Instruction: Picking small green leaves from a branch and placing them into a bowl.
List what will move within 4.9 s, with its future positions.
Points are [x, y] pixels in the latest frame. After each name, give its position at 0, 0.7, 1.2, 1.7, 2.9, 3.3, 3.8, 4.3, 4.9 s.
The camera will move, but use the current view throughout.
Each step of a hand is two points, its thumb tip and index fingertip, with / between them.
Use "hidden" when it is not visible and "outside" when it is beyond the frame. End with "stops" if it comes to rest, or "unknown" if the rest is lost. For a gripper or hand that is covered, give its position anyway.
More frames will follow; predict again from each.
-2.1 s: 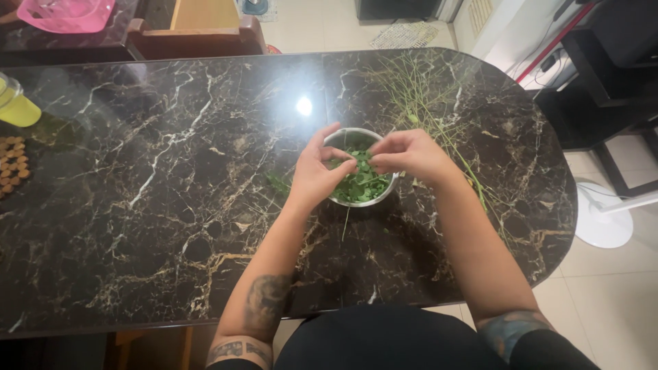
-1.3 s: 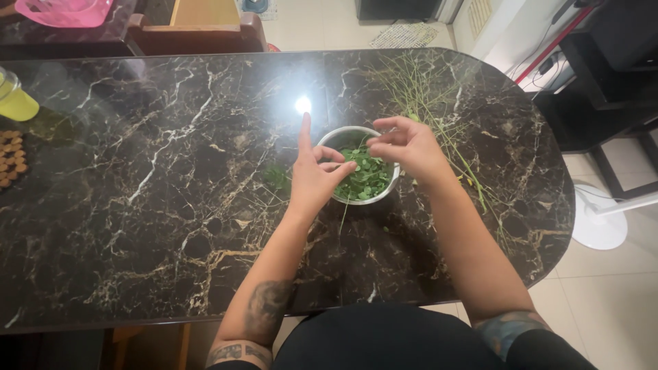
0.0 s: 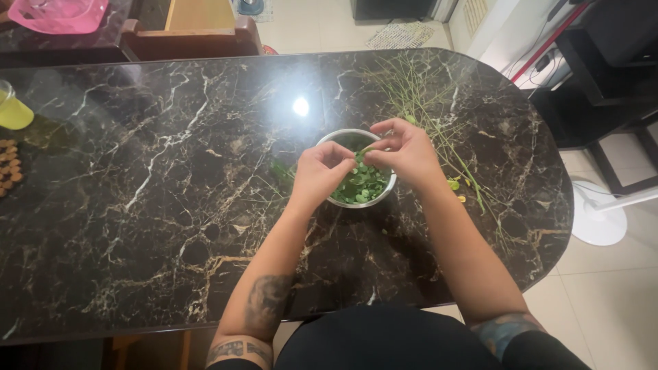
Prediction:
thin leafy green branch: [353, 158] [353, 158] [343, 161] [331, 165] [329, 162] [338, 159] [323, 159] [334, 163] [339, 178]
left hand: [352, 161]/[351, 158] [352, 158]/[353, 151] [350, 163]/[334, 126] [347, 161]/[323, 116] [333, 162]/[311, 120] [320, 149]/[311, 127] [316, 152]/[323, 123] [348, 168]/[309, 116] [356, 160]/[352, 154]
right hand: [369, 156]/[371, 131] [368, 156]/[372, 121] [372, 154]/[374, 132] [364, 145]/[366, 121] [378, 138]/[380, 113] [377, 148]/[377, 131] [355, 162]/[362, 141] [361, 160]/[357, 153] [369, 157]/[369, 156]

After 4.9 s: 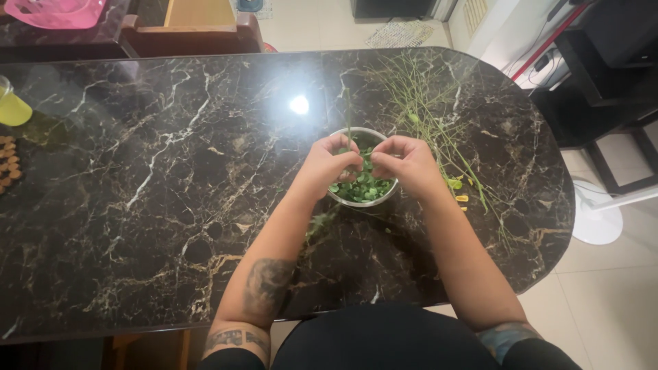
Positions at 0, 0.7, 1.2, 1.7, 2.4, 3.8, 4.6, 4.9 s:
thin leafy green branch: [343, 177] [334, 207] [330, 206] [332, 202] [341, 186] [340, 184] [343, 190] [342, 190]
left hand: [360, 159]/[357, 152] [363, 163]/[363, 145] [361, 160]/[362, 152] [350, 153]/[352, 146] [352, 148]/[346, 145] [343, 144]/[335, 144] [353, 155]/[347, 129] [357, 160]/[351, 124]
right hand: [374, 156]/[374, 155] [386, 151]/[386, 150] [385, 151]/[384, 151] [367, 163]/[366, 141] [362, 163]/[359, 159] [368, 160]/[368, 151] [376, 156]/[384, 150] [381, 151]/[389, 146]

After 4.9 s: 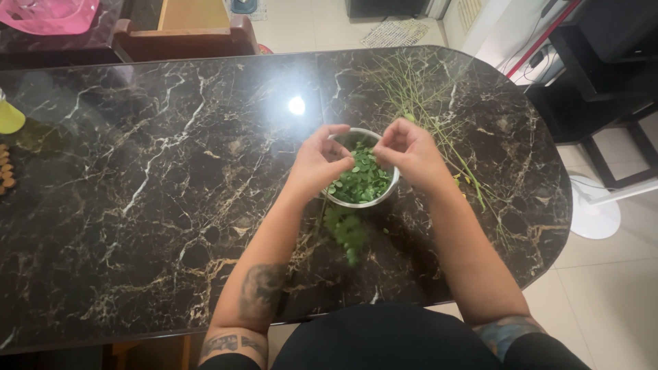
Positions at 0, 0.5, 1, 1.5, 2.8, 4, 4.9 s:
thin leafy green branch: [337, 190] [331, 185] [323, 168] [349, 175] [356, 154] [349, 169] [349, 168]
left hand: [352, 160]/[345, 124] [351, 153]/[353, 152] [303, 106]/[313, 107] [298, 143]/[232, 119] [370, 148]/[370, 130] [349, 156]/[349, 152] [362, 168]/[355, 147]
right hand: [376, 150]/[384, 145] [376, 147]/[384, 141] [347, 180]/[337, 156] [361, 165]/[352, 150] [379, 141]/[374, 136] [367, 159]/[363, 143] [368, 137]/[368, 125]

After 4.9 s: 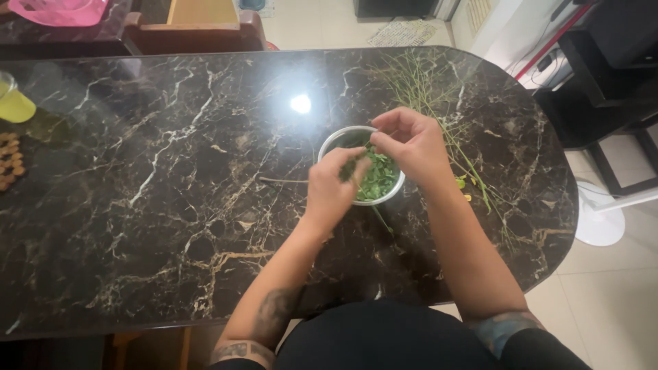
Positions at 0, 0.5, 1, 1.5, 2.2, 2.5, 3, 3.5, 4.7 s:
thin leafy green branch: [355, 168] [339, 164] [335, 159] [333, 161] [333, 161] [334, 160] [342, 153] [352, 146] [355, 155]
left hand: [368, 167]/[361, 147] [357, 147]/[358, 142] [351, 140]/[353, 138] [342, 133]/[356, 130] [338, 131]/[351, 121] [338, 129]/[354, 126] [350, 160]/[348, 153] [347, 149]/[347, 137] [352, 165]/[352, 149]
right hand: [374, 136]/[375, 125] [369, 151]/[367, 142] [382, 150]/[380, 143] [355, 157]/[355, 141] [357, 157]/[356, 147] [364, 158]/[361, 147] [373, 154]/[380, 135] [381, 152]/[389, 133] [381, 144]/[376, 131]

